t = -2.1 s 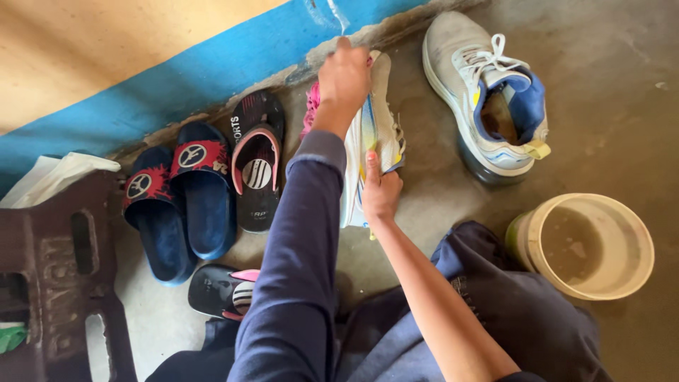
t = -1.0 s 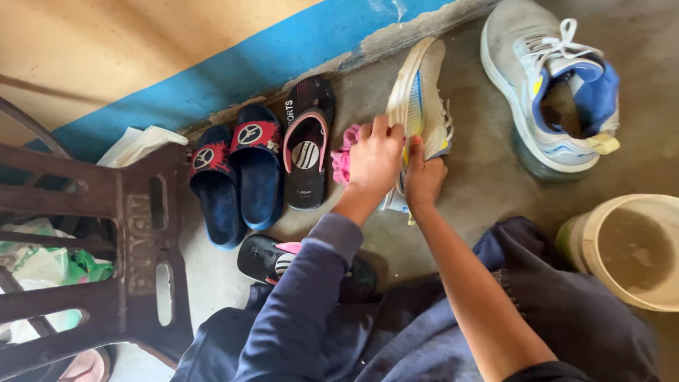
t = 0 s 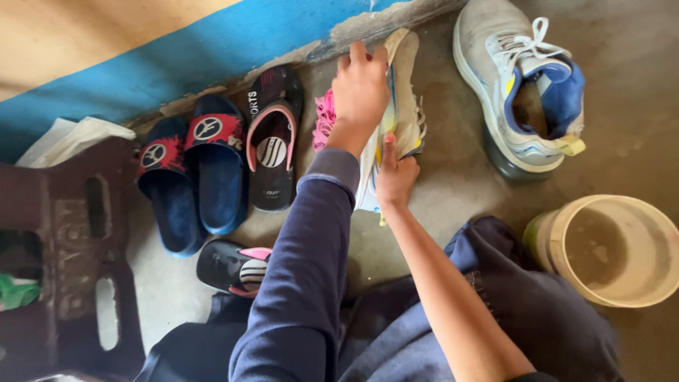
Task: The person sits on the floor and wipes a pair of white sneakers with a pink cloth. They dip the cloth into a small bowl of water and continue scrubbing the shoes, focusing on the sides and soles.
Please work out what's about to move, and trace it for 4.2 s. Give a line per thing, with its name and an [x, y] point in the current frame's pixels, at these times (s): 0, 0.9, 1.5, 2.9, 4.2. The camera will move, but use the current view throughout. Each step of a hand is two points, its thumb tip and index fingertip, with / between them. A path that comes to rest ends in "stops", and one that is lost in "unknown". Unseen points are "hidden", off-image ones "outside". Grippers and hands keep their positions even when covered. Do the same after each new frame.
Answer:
pink cloth: [325, 118] [320, 125] [308, 153] [326, 110] [309, 152]
left hand: [377, 70]/[380, 61] [377, 80]/[378, 75] [361, 152]/[362, 146] [383, 53]/[387, 35] [370, 156]/[361, 142]
right hand: [389, 135]/[383, 159] [391, 135]/[387, 144] [386, 135]/[385, 146] [384, 133]/[380, 156] [379, 130]/[374, 150]

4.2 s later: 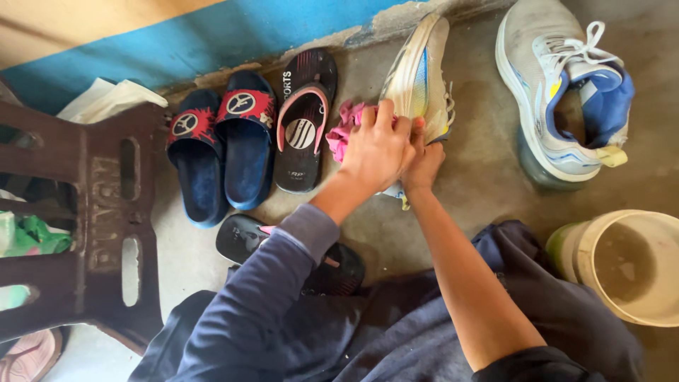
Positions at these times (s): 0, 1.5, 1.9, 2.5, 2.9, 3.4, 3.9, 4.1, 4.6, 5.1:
white sneaker with blue and yellow accents: [420, 104] [424, 97] [421, 94] [421, 98] [416, 98] [411, 95] [414, 92] [399, 97] [406, 94] [410, 96]
pink cloth: [346, 132] hidden [372, 19] [344, 108] [340, 117] [347, 56] [354, 27] [333, 45] [331, 114] [338, 95]
right hand: [417, 119]/[407, 140] [418, 112]/[412, 123] [423, 110]/[412, 125] [418, 111]/[408, 130] [415, 110]/[406, 137] [415, 109]/[406, 133] [417, 108]/[407, 123] [411, 107]/[403, 130] [410, 108]/[400, 136] [409, 108]/[398, 137]

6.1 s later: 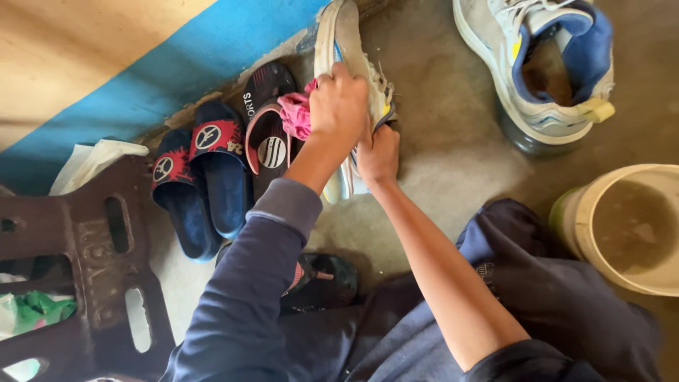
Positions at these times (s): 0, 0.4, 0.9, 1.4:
white sneaker with blue and yellow accents: [371, 98] [364, 94] [351, 100] [355, 96]
pink cloth: [297, 111] [290, 118] [280, 69] [283, 131]
left hand: [355, 103]/[351, 92] [350, 100]/[345, 91] [331, 24]/[324, 17] [339, 105]/[334, 101]

